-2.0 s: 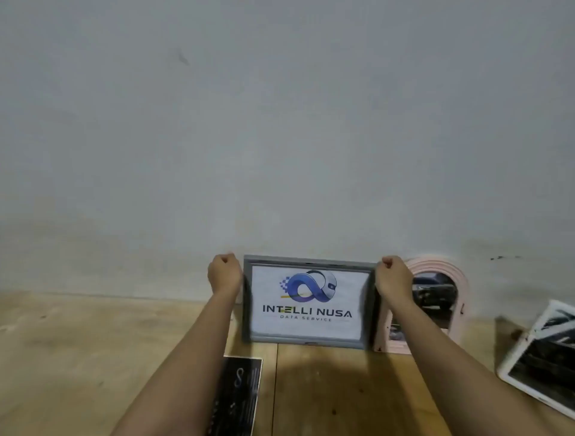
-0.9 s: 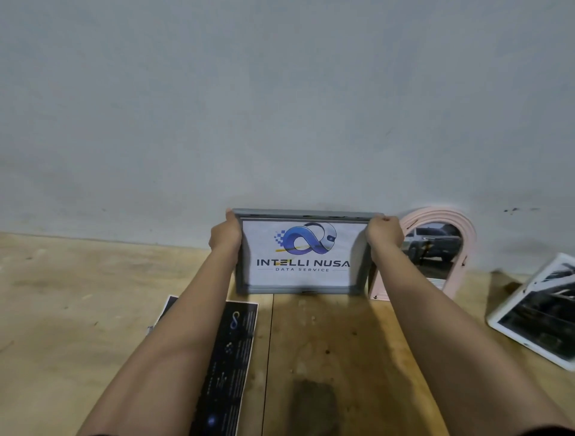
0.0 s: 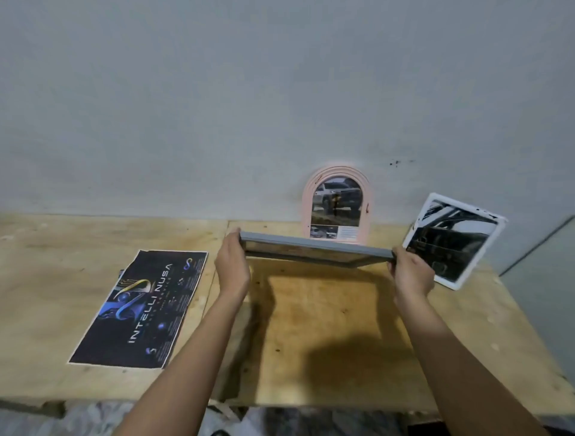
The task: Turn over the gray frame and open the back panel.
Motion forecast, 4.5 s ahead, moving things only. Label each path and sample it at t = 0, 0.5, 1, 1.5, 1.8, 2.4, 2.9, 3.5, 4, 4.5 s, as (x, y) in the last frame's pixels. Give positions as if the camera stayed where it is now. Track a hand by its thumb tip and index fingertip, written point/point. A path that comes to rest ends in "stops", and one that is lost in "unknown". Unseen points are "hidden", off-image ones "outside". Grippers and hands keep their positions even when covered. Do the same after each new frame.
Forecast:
gray picture frame: (317, 251) (345, 300) (341, 307) (338, 309) (332, 308) (333, 306) (333, 308) (338, 311) (338, 310) (337, 317)
stained brown back panel: hidden (342, 296) (340, 305) (339, 307) (332, 307) (333, 309) (334, 309) (338, 310) stops
left hand: (233, 230)/(247, 231) (274, 305)/(287, 302) (283, 323)/(279, 314) (279, 311)/(279, 306) (280, 304)/(275, 288) (281, 304)/(276, 286) (279, 303)/(274, 284) (277, 304)/(272, 286) (269, 312)/(270, 301) (268, 324)/(269, 313)
right hand: (395, 248)/(388, 259) (421, 328)/(424, 318) (412, 351)/(416, 334) (390, 337)/(399, 329) (387, 315)/(399, 330) (377, 313)/(393, 333) (380, 322)/(398, 327) (380, 319)/(391, 325) (396, 318)/(395, 315) (344, 331)/(359, 326)

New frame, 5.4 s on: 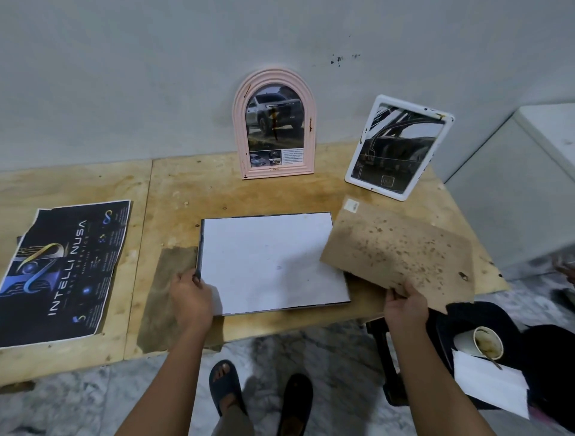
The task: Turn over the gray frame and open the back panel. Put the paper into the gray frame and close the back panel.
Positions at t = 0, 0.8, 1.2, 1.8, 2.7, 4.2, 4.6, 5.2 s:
white paper with logo: (271, 263) (271, 262) (271, 262) (271, 260) (194, 245) (13, 257) stops
dark Intelli Nusa printed paper: (63, 271) (63, 271) (63, 271) (63, 271) (63, 271) (67, 275) (69, 276) (97, 216)
left hand: (196, 281)/(193, 274) (209, 279)/(206, 273) (216, 266)/(201, 267) (201, 264)/(200, 264) (106, 270)/(106, 265) (102, 277)/(94, 265) (93, 279)/(101, 285) (69, 201)/(80, 206)
right hand: (403, 281)/(411, 276) (336, 285)/(345, 278) (327, 285)/(340, 269) (322, 282)/(339, 271) (274, 272)/(275, 262) (218, 258)/(229, 251) (218, 263)/(225, 246) (216, 257)/(222, 245)

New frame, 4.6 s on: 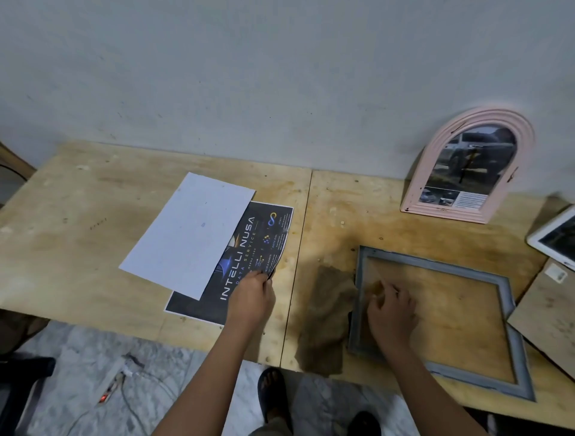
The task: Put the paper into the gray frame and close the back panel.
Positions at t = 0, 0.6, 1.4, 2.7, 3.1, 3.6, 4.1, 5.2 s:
dark Intelli Nusa printed paper: (234, 263) (302, 231) (426, 316) (420, 312) (420, 312) (417, 311) stops
left hand: (264, 279)/(266, 285) (310, 222)/(317, 228) (386, 299)/(378, 297) (409, 321)/(388, 289) (413, 308)/(393, 286) (446, 324)/(415, 272) (451, 315)/(412, 268) (416, 290)/(388, 253)
right hand: (375, 298)/(382, 281) (379, 294)/(383, 281) (499, 338)/(504, 329) (511, 335)/(513, 319) (520, 333)/(514, 318) (532, 346)/(530, 320) (557, 350)/(555, 331) (462, 294)/(475, 275)

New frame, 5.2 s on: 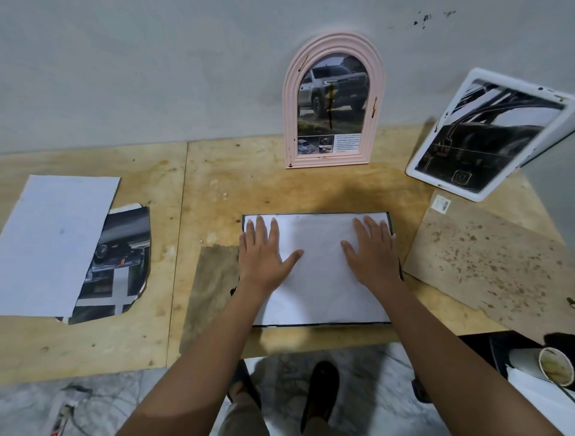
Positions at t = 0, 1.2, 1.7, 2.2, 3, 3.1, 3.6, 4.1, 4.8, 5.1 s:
stained brown back panel: (497, 266) (498, 266) (466, 264) (434, 261) (337, 271) (335, 271) stops
left hand: (300, 248)/(272, 216) (268, 287)/(253, 273) (272, 287)/(249, 264) (269, 288)/(259, 281) (272, 280)/(260, 268) (272, 279)/(261, 270) (283, 250)/(252, 230) (283, 247)/(262, 221) (284, 251)/(258, 231) (262, 264)/(249, 245)
right hand: (346, 239)/(359, 217) (516, 330)/(522, 336) unknown

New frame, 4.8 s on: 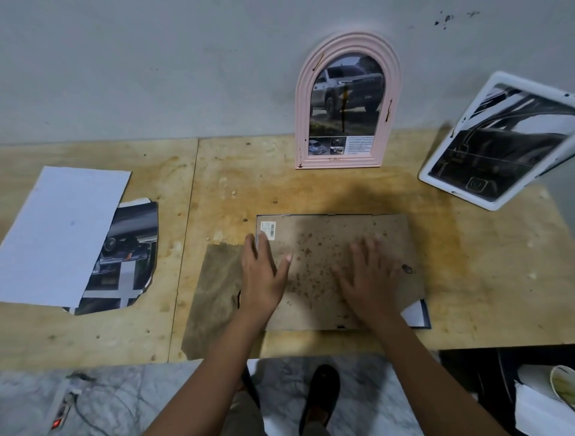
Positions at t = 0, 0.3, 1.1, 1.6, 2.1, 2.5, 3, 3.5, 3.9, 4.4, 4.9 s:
gray picture frame: (337, 271) (337, 271) (337, 271) (337, 271) (337, 271) (337, 271) (337, 271) (334, 276) (368, 205) (361, 259) (348, 271)
stained brown back panel: (337, 271) (338, 271) (339, 272) (338, 271) (338, 271) (336, 271) (334, 271) (332, 275) (362, 207) hidden hidden
dark Intelli Nusa printed paper: hidden hidden hidden hidden hidden hidden hidden hidden hidden (352, 249) (346, 267)
left hand: (290, 252)/(265, 231) (268, 265)/(255, 245) (274, 294)/(253, 260) (274, 300)/(256, 264) (295, 271)/(275, 245) (295, 270)/(280, 260) (296, 265)/(280, 239) (258, 247)/(261, 246) (243, 188)/(253, 180) (235, 268)/(248, 253) (262, 293)/(260, 278)
right hand: (338, 264)/(352, 239) (294, 326)/(308, 275) (296, 313)/(307, 264) (296, 315)/(305, 265) (359, 282)/(383, 250) (367, 247)/(389, 228) (365, 247)/(389, 223) (395, 254)/(413, 243) (497, 178)/(476, 173) (491, 267)/(465, 253) (436, 303)/(430, 281)

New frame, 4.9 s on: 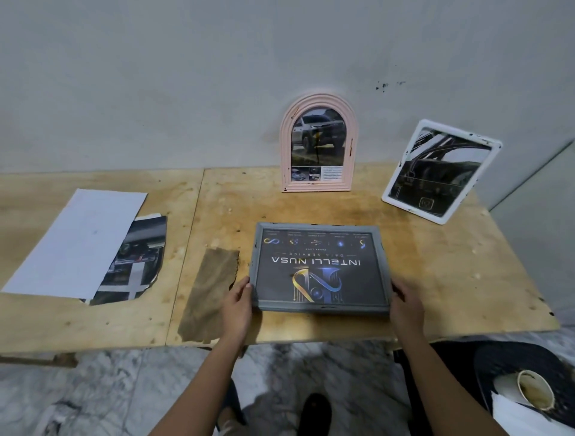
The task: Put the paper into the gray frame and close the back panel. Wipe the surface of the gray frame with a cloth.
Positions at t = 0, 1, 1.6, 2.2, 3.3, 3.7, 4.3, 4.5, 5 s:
gray picture frame: (320, 268) (317, 268) (317, 268) (322, 271) (320, 265) (321, 266) (327, 272) (325, 272) (329, 275)
brown cloth: (208, 295) (241, 259) (334, 257) (255, 246) (244, 260) (246, 250) (260, 226) (259, 225) (257, 222)
left hand: (248, 284)/(247, 275) (225, 249)/(226, 252) (270, 248)/(275, 254) (248, 298)/(248, 301) (249, 300)/(249, 303) (248, 301)/(250, 303) (255, 275)/(251, 272) (257, 273)/(250, 260) (257, 278)/(252, 259)
right hand: (394, 296)/(390, 279) (385, 295)/(394, 277) (337, 251)/(337, 247) (269, 256)/(263, 240) (251, 281)/(249, 289) (255, 267)/(247, 273) (255, 246)/(246, 240) (253, 245)/(247, 242) (256, 236)/(250, 235)

